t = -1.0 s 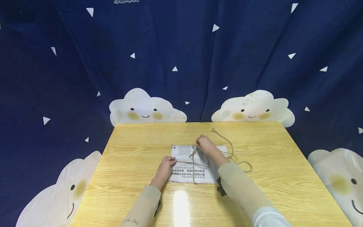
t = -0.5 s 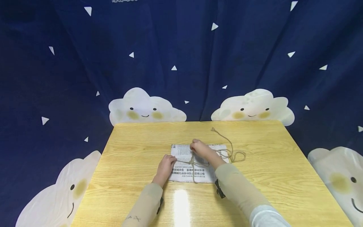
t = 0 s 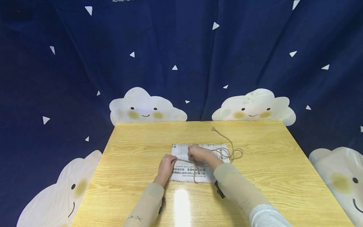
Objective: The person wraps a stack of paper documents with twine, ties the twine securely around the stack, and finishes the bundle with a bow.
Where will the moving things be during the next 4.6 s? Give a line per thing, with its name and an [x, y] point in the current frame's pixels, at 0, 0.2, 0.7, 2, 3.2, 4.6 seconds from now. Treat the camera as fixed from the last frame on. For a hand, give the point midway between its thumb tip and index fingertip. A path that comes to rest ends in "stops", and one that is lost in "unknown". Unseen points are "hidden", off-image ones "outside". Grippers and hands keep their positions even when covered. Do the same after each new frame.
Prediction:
left hand: [179, 159] [179, 159] [179, 160] [180, 159] [198, 183] [192, 181]
right hand: [194, 157] [197, 161] [201, 170] unknown

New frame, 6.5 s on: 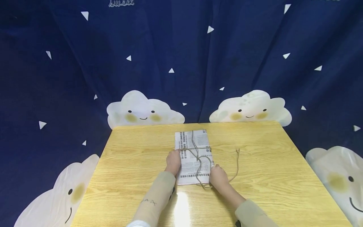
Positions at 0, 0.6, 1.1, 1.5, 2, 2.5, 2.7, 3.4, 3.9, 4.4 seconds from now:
left hand: [180, 155] [177, 153] [167, 153] [165, 153] [176, 155] [175, 153] [178, 153] [173, 152] [167, 153] [160, 155]
right hand: [215, 174] [223, 154] [232, 151] [237, 155] [221, 151] [210, 154] [209, 156] [210, 152] [209, 153] [208, 155]

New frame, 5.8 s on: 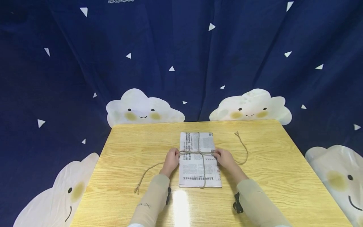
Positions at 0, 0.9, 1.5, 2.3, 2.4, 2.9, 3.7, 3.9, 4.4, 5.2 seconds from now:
right hand: [215, 154] [219, 154] [221, 158] [240, 155] [240, 156] [243, 150] [226, 139] [213, 143] [206, 142] [207, 151]

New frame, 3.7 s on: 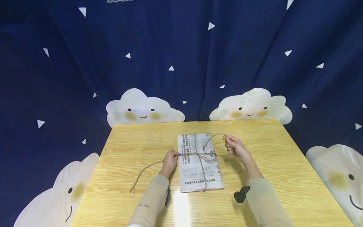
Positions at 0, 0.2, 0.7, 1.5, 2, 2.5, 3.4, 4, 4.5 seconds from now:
left hand: [181, 155] [181, 155] [182, 155] [180, 155] [164, 162] [162, 161] [169, 153] [183, 146] [188, 146]
right hand: [226, 139] [213, 143] [206, 142] [207, 151] [211, 151] [211, 152] [211, 153] [211, 152] [206, 157]

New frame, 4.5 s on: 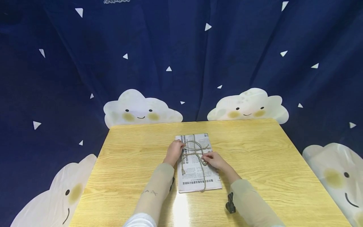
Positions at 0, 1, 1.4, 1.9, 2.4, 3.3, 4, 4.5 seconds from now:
left hand: [186, 146] [184, 162] [182, 160] [171, 154] [158, 153] [152, 158] [190, 159] [184, 156]
right hand: [204, 157] [205, 150] [208, 150] [226, 148] [243, 149] [248, 159] [212, 158] [215, 155]

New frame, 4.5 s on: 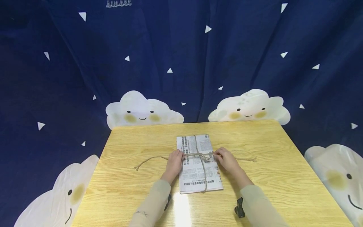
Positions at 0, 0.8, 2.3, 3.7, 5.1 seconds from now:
left hand: [186, 157] [170, 158] [197, 159] [182, 157] [196, 145]
right hand: [216, 156] [227, 156] [212, 161] [215, 161] [216, 162]

